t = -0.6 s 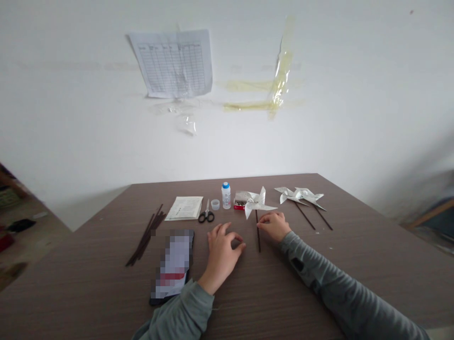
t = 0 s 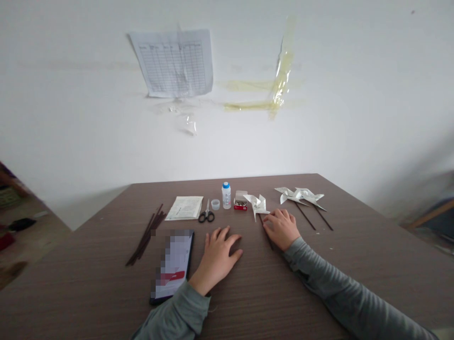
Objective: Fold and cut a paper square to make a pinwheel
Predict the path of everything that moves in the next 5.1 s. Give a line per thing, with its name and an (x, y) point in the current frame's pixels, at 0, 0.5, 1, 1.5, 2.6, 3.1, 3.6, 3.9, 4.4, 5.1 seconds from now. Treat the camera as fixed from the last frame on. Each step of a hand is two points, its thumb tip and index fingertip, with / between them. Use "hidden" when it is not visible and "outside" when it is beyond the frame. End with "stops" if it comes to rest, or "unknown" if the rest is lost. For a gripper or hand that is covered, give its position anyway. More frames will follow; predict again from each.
white paper pinwheel on a brown stick: (257, 206) (265, 205) (271, 200) (280, 197) (288, 198) stops
white paper pinwheel on a brown stick: (290, 196) (290, 196) (290, 196) (302, 196) (307, 197) stops
white paper pinwheel on a brown stick: (311, 198) (311, 198) (311, 198) (321, 200) (329, 199) stops
left hand: (235, 251)/(240, 238) (235, 251)/(239, 237) (235, 252)/(240, 238) (234, 251)/(239, 238) (236, 251)/(241, 238) (238, 251)/(242, 238) (200, 219)/(206, 215) (190, 217)/(196, 211) (189, 214)/(194, 216) (187, 212)/(190, 216)
right hand: (266, 224)/(262, 224) (272, 223)/(265, 220) (280, 217)/(273, 213) (291, 212)/(284, 209) (266, 225)/(258, 219) (259, 233)/(249, 225) stops

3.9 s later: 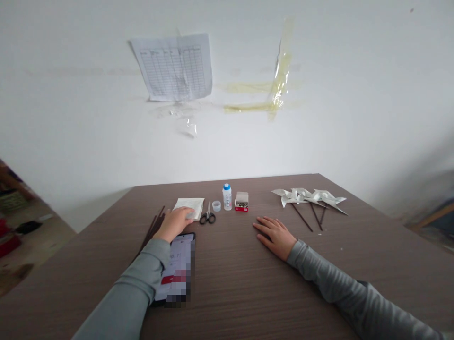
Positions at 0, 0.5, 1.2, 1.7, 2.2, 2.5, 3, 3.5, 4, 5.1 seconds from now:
printed paper square: (187, 208) (187, 207) (187, 208) (188, 209) (204, 226) (216, 234) (221, 234) (236, 244) stops
left hand: (191, 219)/(196, 213) (189, 216)/(194, 218) (188, 214)/(190, 218) (188, 211)/(191, 217) (208, 237)/(210, 245) (219, 252)/(222, 259) (228, 246)/(230, 239) (236, 258)/(244, 254) (240, 258)/(243, 241) (233, 256)/(234, 239)
right hand: (257, 235)/(250, 226) (256, 236)/(249, 226) (256, 237)/(249, 226) (256, 237)/(249, 226) (258, 237)/(249, 227) (258, 236)/(248, 227) (257, 237)/(249, 228) (259, 231)/(248, 224) (244, 248)/(232, 235) (252, 239)/(244, 228)

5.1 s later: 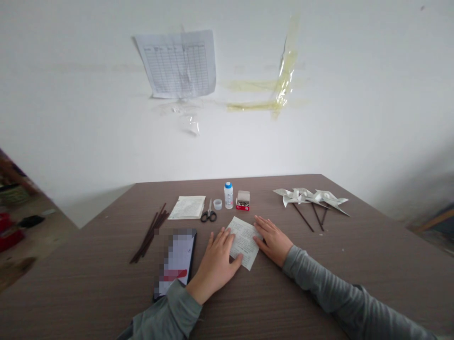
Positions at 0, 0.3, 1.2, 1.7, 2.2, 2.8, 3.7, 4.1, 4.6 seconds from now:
left hand: (235, 254)/(236, 237) (234, 246)/(239, 234) (236, 247)/(231, 229) (231, 250)/(238, 240) (230, 257)/(234, 244) (225, 243)/(228, 246) (221, 238)/(231, 234) (225, 238)/(230, 242) (225, 238)/(231, 243)
right hand: (254, 238)/(245, 227) (247, 244)/(234, 234) (254, 242)/(247, 223) (257, 246)/(245, 240) (257, 247)/(248, 241) (254, 237)/(252, 242) (253, 230)/(250, 232) stops

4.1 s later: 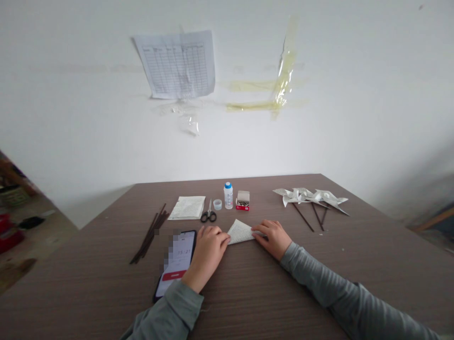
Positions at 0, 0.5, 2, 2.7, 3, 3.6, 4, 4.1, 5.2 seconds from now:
left hand: (224, 238)/(230, 242) (225, 238)/(231, 243) (225, 241)/(239, 235) stops
right hand: (253, 232)/(249, 232) (252, 232)/(247, 231) (252, 233)/(248, 233) (252, 233)/(248, 232) (252, 234)/(246, 233) (241, 239)/(247, 231) (247, 238)/(252, 229) (249, 237)/(255, 228) (272, 233)/(271, 228)

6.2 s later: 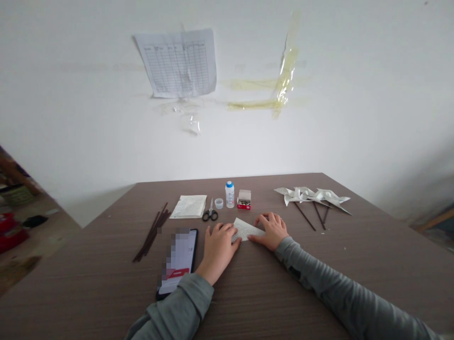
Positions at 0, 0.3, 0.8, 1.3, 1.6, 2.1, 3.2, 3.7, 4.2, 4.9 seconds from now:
left hand: (235, 238)/(239, 234) (235, 238)/(239, 234) (235, 238)/(238, 234) (236, 238)/(239, 234) (240, 237)/(240, 235) (233, 239)/(237, 233) (212, 242)/(222, 234) (234, 237)/(238, 230) stops
right hand: (250, 237)/(253, 228) (259, 235)/(259, 224) (269, 234)/(262, 224) (256, 235)/(251, 234) (248, 237)/(244, 229) (248, 238)/(242, 228) (250, 237)/(243, 229) (249, 237)/(243, 229) (249, 239)/(245, 226) (271, 234)/(263, 222)

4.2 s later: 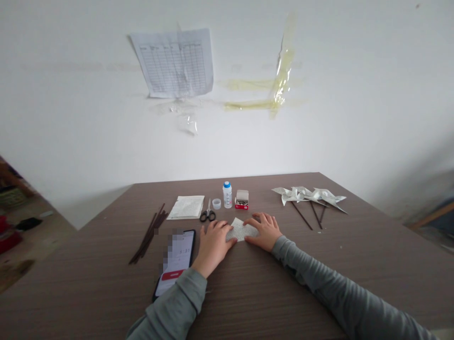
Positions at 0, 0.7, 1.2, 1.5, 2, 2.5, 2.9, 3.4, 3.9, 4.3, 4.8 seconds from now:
left hand: (231, 239)/(234, 230) (230, 239)/(234, 230) (231, 239)/(233, 230) (235, 238)/(234, 231) (230, 240)/(232, 228) (216, 243)/(222, 233) (208, 245)/(215, 235) (208, 245)/(215, 236) (213, 236)/(221, 231) (221, 232)/(225, 229) (219, 234)/(225, 231)
right hand: (246, 239)/(241, 226) (268, 234)/(260, 222) (250, 240)/(242, 232) (244, 240)/(242, 231) (249, 239)/(243, 228) (258, 237)/(250, 226) (266, 236)/(256, 225) (269, 235)/(256, 223) (254, 229)/(249, 223) stops

